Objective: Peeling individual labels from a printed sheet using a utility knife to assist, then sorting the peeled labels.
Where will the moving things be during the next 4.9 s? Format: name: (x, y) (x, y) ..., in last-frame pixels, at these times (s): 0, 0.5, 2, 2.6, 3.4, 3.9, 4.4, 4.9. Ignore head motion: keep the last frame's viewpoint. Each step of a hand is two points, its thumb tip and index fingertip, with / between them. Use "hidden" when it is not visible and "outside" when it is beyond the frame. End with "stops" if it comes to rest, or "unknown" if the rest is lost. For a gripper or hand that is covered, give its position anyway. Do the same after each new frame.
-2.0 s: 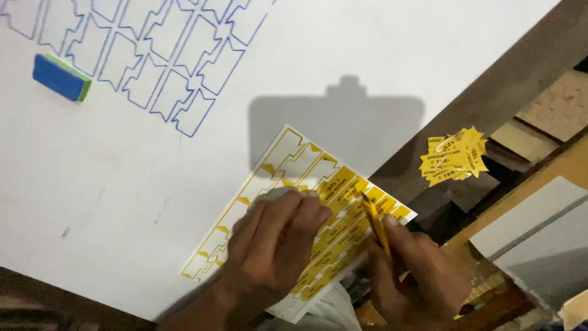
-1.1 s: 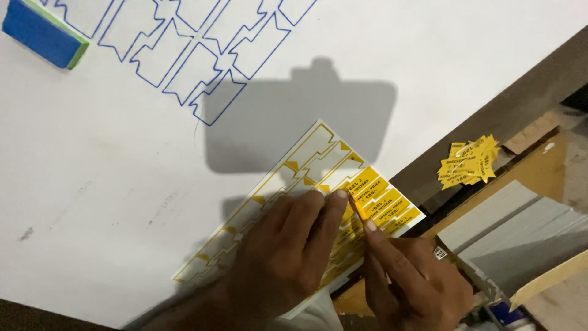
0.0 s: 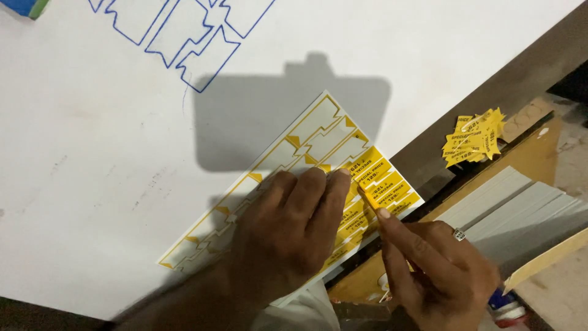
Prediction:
yellow and white label sheet: (299, 200) (303, 202) (316, 218) (316, 218) (257, 202) (255, 195) (261, 196) (262, 193)
yellow utility knife: (375, 204) (394, 204) (445, 222) (426, 226) (454, 198) (371, 194) (364, 195) (367, 190)
small yellow label piece: hidden hidden (385, 252) (383, 282) hidden hidden hidden hidden
left hand: (331, 211)/(339, 170) (332, 211)/(342, 171) (366, 255)/(369, 255) (365, 265)/(357, 287) (308, 222)/(322, 173) (301, 204)/(299, 171) (317, 201)/(306, 168) (319, 209)/(313, 171)
right hand: (388, 241)/(385, 210) (408, 231)/(403, 210) (443, 240)/(437, 219) (382, 279)/(391, 222) (452, 210)/(454, 179) (387, 205)/(383, 179) (385, 213)/(371, 183) (387, 218)/(371, 181)

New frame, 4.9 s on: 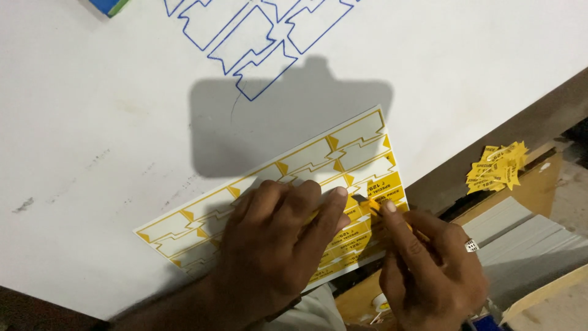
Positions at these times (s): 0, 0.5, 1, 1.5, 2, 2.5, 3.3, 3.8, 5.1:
yellow utility knife: (384, 211) (383, 211) (384, 212) (392, 209) (389, 207) (386, 240) (409, 225) (423, 230) (386, 217)
left hand: (340, 229)/(340, 191) (331, 223)/(341, 188) (332, 223)/(344, 186) (329, 225)/(342, 193) (332, 218)/(338, 199) (344, 228)/(340, 217) (334, 211)/(329, 197) (333, 220)/(330, 194) (319, 216)/(314, 197)
right hand: (400, 241)/(391, 204) (392, 237)/(394, 204) (390, 241)/(388, 210) (404, 227)/(408, 202) (394, 219)/(405, 197) (354, 223)/(383, 184) (358, 218)/(414, 151) (364, 206)/(412, 152) (354, 207)/(431, 125)

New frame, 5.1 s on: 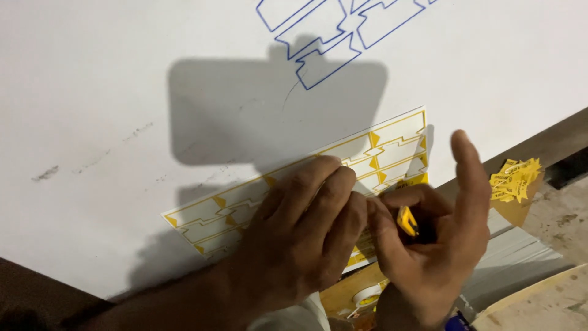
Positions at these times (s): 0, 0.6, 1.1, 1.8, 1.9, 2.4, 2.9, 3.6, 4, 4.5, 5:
yellow and white label sheet: (314, 202) (307, 206) (298, 225) (254, 208) (253, 207) (255, 204) (261, 204) (262, 203) (259, 200) (265, 201) (266, 198)
yellow utility knife: (408, 222) (421, 228) (413, 222) (368, 229) (357, 234) (348, 230) (350, 232) (350, 232) (348, 234) (371, 237) (421, 231)
left hand: (349, 215)/(348, 196) (354, 211)/(360, 185) (337, 243)/(355, 204) (307, 246)/(308, 217) (305, 249)/(309, 219) (304, 243)/(301, 220) (307, 241)/(302, 228) (301, 271)/(309, 231) (302, 266)/(310, 223) (301, 265)/(314, 223) (306, 264)/(318, 222)
right hand: (376, 209)/(461, 141) (373, 213)/(419, 153) (413, 239)/(410, 204) (383, 245)/(381, 228) (380, 256)/(371, 236) (370, 255)/(358, 237) (370, 254)/(359, 237) (368, 253)/(360, 237) (360, 268)/(353, 242) (387, 258)/(373, 228) (415, 238)/(416, 222)

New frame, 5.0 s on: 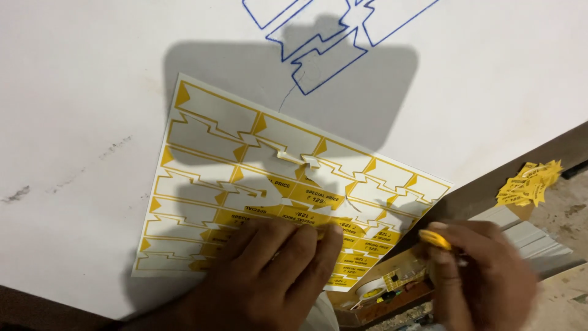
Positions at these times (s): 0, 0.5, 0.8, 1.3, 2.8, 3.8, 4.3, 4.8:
yellow and white label sheet: (270, 197) (269, 205) (272, 204) (266, 205) (265, 205) (320, 220) (320, 221) (305, 238)
yellow utility knife: (435, 240) (402, 278) (390, 245) (377, 239) (480, 262) hidden hidden hidden
left hand: (311, 272)/(328, 227) (313, 274)/(327, 231) (315, 271)/(325, 231) (310, 277)/(319, 234) (309, 272)/(321, 235) (301, 241)/(314, 203) (305, 254)/(315, 229) (298, 254)/(293, 252)
right hand: (427, 247)/(430, 230) (353, 258)/(419, 231) (392, 252)/(407, 218) (392, 267)/(379, 235) (430, 247)/(494, 217) unknown

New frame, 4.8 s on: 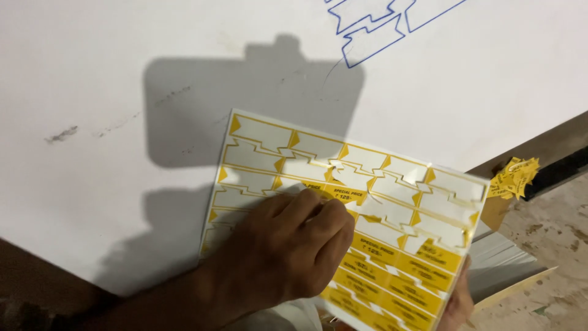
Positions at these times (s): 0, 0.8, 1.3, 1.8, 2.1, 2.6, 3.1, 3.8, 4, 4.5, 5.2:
yellow and white label sheet: (338, 219) (314, 181) (312, 180) (315, 178) (312, 175) (305, 176) (307, 176) (308, 177) stops
yellow utility knife: hidden (394, 216) (383, 208) (394, 206) (398, 207) (401, 206) (404, 213) (379, 260) (388, 261) (417, 270) (416, 270)
left hand: (331, 232)/(328, 230) (340, 227)/(345, 200) (332, 230)/(346, 199) (333, 233)/(352, 198) (334, 237)/(352, 200) (332, 239)/(355, 205) (338, 237)/(355, 205) (335, 239)/(353, 207) (335, 233)/(354, 205) (337, 232)/(350, 205) (338, 233)/(349, 204)

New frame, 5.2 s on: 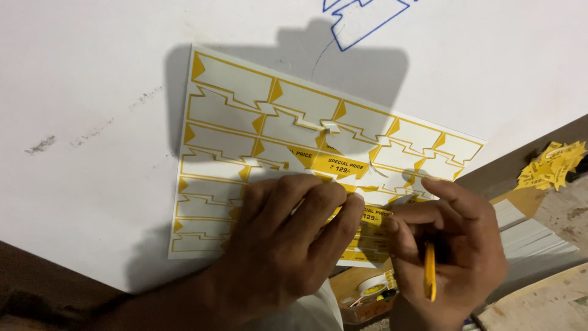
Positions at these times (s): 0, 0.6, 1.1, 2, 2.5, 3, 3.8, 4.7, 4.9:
yellow and white label sheet: (311, 169) (316, 174) (321, 175) (325, 172) (329, 171) (321, 173) (330, 173) (326, 177) (323, 177)
yellow utility knife: (430, 271) (419, 272) (431, 256) (401, 220) (408, 212) (413, 243) (429, 229) (375, 224) (378, 224)
left hand: (341, 229)/(352, 198) (341, 231)/(355, 197) (337, 232)/(358, 199) (339, 239)/(354, 202) (333, 244)/(346, 203) (333, 247)/(351, 202) (336, 238)/(353, 204) (341, 223)/(358, 190) (338, 224)/(354, 187)
right hand: (397, 222)/(434, 183) (393, 217)/(438, 176) (403, 232)/(450, 186) (421, 238)/(414, 215) (426, 228)/(428, 203) (385, 221)/(403, 192) (416, 227)/(431, 195) (393, 260)/(385, 230) (401, 259)/(389, 227)

